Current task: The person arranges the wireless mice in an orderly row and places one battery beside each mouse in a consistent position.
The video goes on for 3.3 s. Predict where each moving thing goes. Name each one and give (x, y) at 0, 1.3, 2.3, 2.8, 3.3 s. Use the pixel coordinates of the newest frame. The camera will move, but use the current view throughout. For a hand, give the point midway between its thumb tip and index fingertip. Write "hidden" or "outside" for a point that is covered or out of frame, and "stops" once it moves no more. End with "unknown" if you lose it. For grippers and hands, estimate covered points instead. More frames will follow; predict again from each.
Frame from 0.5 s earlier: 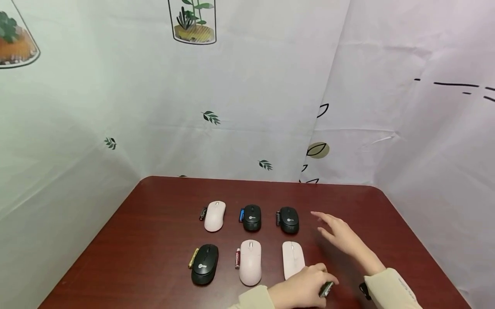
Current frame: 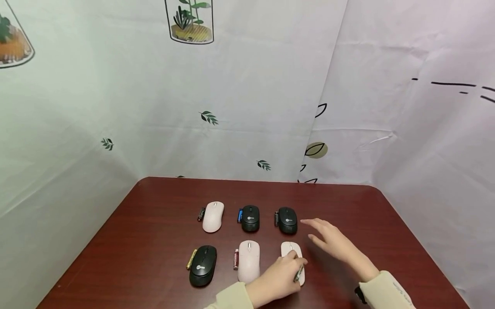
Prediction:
green and black battery: (299, 274) (278, 253) hidden hidden hidden
left hand: (301, 279) (276, 263) (276, 265) (276, 265) (280, 260)
right hand: (304, 231) (287, 263) stops

